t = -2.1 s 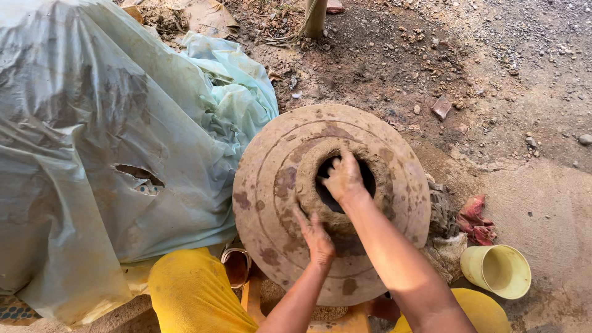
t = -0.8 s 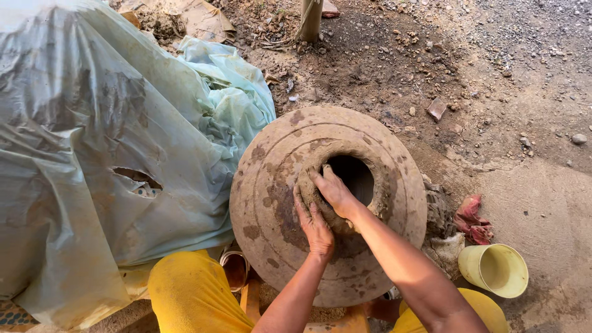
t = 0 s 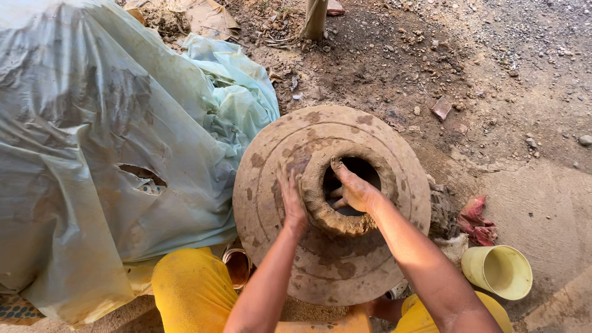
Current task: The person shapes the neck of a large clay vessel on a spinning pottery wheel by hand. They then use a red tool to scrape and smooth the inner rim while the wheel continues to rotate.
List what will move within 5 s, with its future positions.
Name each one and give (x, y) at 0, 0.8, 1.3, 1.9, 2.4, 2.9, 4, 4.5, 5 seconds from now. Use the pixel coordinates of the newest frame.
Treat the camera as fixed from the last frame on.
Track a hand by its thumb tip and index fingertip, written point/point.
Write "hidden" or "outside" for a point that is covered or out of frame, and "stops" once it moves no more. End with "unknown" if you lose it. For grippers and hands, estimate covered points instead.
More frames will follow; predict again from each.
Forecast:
round pottery wheel: (332, 205) (328, 202) (327, 203) (329, 202) (329, 201) (330, 203) (326, 204) (319, 200) (320, 204)
clay vessel: (349, 188) (347, 187) (344, 190) (346, 187) (342, 186) (343, 186) (338, 186) (334, 182) (334, 190)
left hand: (292, 175)/(276, 161) (306, 191)/(299, 174) (291, 187)/(273, 175) (306, 185)/(299, 168) (315, 209)/(292, 195) (304, 185)/(284, 168) (260, 178)/(235, 165) (237, 175)/(232, 173) (245, 240)/(225, 254)
right hand: (336, 166)/(331, 167) (319, 167)/(324, 167) (340, 159)/(338, 164) (314, 188)/(317, 182) (329, 158)/(325, 165) (315, 191)/(319, 186) (374, 159)/(363, 154) (380, 161)/(381, 152) (380, 198)/(390, 187)

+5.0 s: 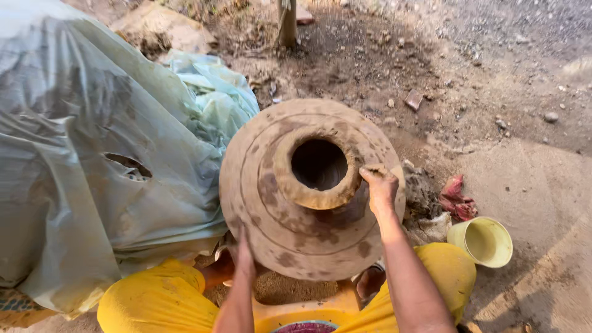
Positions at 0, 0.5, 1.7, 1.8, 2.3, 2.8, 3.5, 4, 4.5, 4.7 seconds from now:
round pottery wheel: (312, 190) (311, 187) (309, 186) (309, 186) (310, 183) (309, 179) (310, 175) (309, 161) (311, 169) (311, 169)
left hand: (242, 228)/(226, 246) (228, 240)/(217, 245) (232, 237)/(222, 243) (231, 237)/(223, 242) (231, 235)/(223, 241) (219, 229)/(198, 226) (241, 205)/(220, 191) (242, 209)/(234, 192) (241, 215)/(232, 198) (230, 221)/(217, 206)
right hand: (362, 171)/(370, 160) (360, 179)/(364, 174) (361, 181)/(364, 179) (361, 182)/(363, 180) (346, 198)/(348, 196) (485, 178)/(497, 162) (443, 206)/(447, 174) outside (419, 318)/(421, 314) (414, 309)/(416, 304)

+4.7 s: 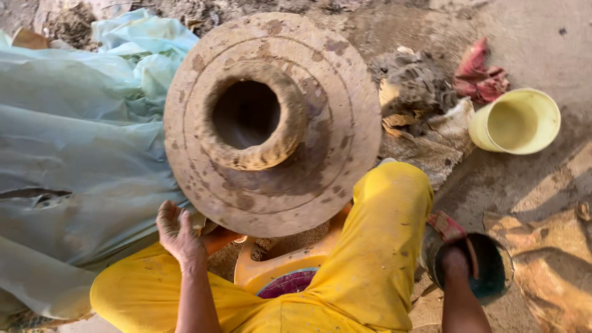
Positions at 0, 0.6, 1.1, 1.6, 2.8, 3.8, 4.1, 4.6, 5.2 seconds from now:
round pottery wheel: (273, 125) (281, 133) (295, 136) (286, 124) (281, 127) (278, 123) (276, 121) (282, 120) (282, 121)
clay vessel: (251, 117) (251, 117) (263, 117) (268, 108) (269, 108) (264, 112) (260, 109) (258, 106) (255, 109)
left hand: (185, 211)/(167, 201) (178, 118)/(156, 111) (214, 193)/(214, 206) (302, 222)/(311, 225) (184, 125)/(159, 125) (214, 195)/(192, 198) (211, 193)/(190, 196) (180, 120)/(149, 116) (223, 193)/(195, 204)
right hand: (424, 243)/(428, 236) (344, 160)/(331, 121) (251, 89)/(245, 49) (293, 92)/(304, 58) (291, 86)/(294, 39) (287, 78)/(270, 46) (297, 88)/(263, 37) (290, 82)/(255, 30) (289, 84)/(255, 33)

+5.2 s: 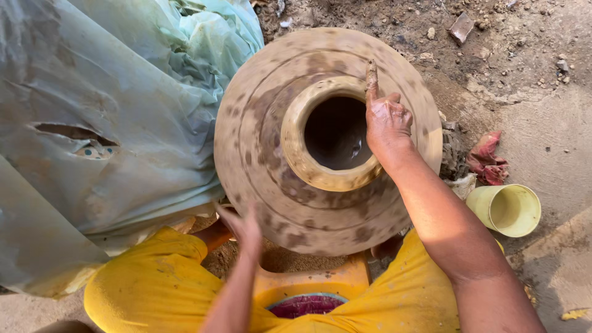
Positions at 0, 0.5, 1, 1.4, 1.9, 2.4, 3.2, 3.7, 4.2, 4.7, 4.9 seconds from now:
clay vessel: (335, 133) (339, 134) (339, 133) (339, 136) (341, 138) (340, 134) (339, 133) (338, 132) (337, 121) stops
left hand: (253, 202)/(212, 203) (254, 202)/(220, 212) (249, 201)/(228, 211) (346, 278)/(347, 290) (246, 120)/(246, 123) (271, 221)/(238, 225) (254, 217)/(221, 211) (254, 215)/(223, 206) (274, 233)/(262, 215) (275, 239)/(270, 220) (281, 242)/(275, 223)
right hand: (383, 125)/(378, 66) (384, 126)/(377, 67) (384, 127)/(377, 66) (385, 128)/(375, 72) (383, 130)/(379, 70) (388, 129)/(409, 83) (382, 133)/(406, 89) (364, 138)/(406, 105) (550, 151)/(554, 143) (413, 282)/(416, 273) (405, 276)/(410, 274)

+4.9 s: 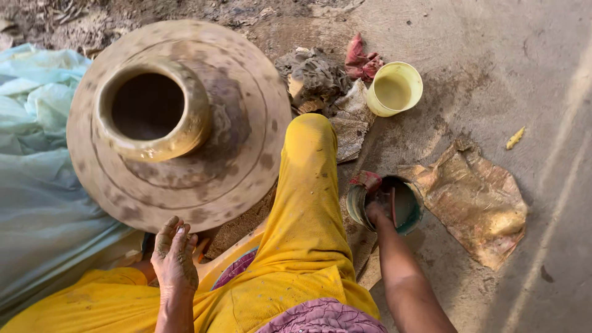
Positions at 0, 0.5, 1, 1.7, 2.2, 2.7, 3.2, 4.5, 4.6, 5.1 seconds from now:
red patterned smoothing strip: (366, 180) (366, 180) (366, 180) (415, 180) hidden hidden hidden (406, 198) (408, 196) hidden
left hand: (182, 230)/(175, 219) (189, 223)/(183, 212) (186, 224)/(181, 213) (199, 227)/(194, 216) (197, 226)/(191, 215) (203, 221)/(195, 209) (230, 235)/(217, 212) (269, 202)/(269, 179) (318, 200)/(326, 179) (472, 214)/(463, 211)
right hand: (358, 202)/(365, 198) (367, 225)/(385, 208) (374, 213)/(387, 196) (411, 180)/(412, 162) (381, 201)/(379, 196) (372, 199)/(372, 193) (369, 194)/(370, 191) (396, 197)/(407, 190) (400, 202)/(415, 184) (413, 223)/(415, 219)

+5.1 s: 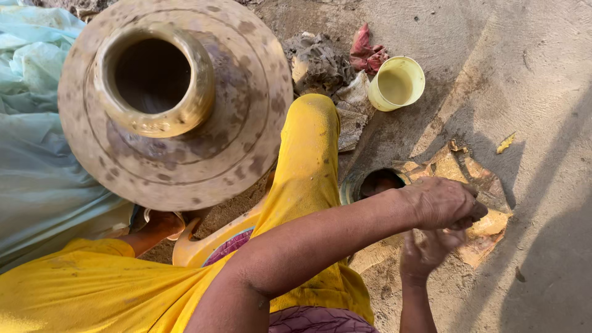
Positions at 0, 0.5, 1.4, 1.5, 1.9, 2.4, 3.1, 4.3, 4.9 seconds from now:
round pottery wheel: (175, 100) (175, 100) (175, 100) (175, 100) (193, 115) (194, 117) (206, 117) (202, 118) (214, 119)
clay vessel: (154, 79) (154, 79) (154, 79) (154, 79) (154, 79) (154, 79) (173, 96) stops
red patterned smoothing strip: hidden hidden hidden (378, 77) outside (160, 22) (187, 71) (193, 72) (193, 77)
left hand: (470, 221)/(461, 218) (498, 203)/(481, 206) (422, 139)/(433, 120) (243, 113)/(217, 81) (161, 172)/(135, 160) (140, 160)/(104, 155) (131, 169)/(106, 184) (109, 149)/(84, 149) (248, 218)/(254, 223)
right hand: (409, 225)/(412, 221) (396, 211)/(393, 213) (346, 135)/(337, 123) (327, 119)/(317, 108) (212, 18)/(201, 6) (148, 2)/outside (192, 56)/(193, 48) (195, 56)/(197, 45) (198, 58)/(200, 51)

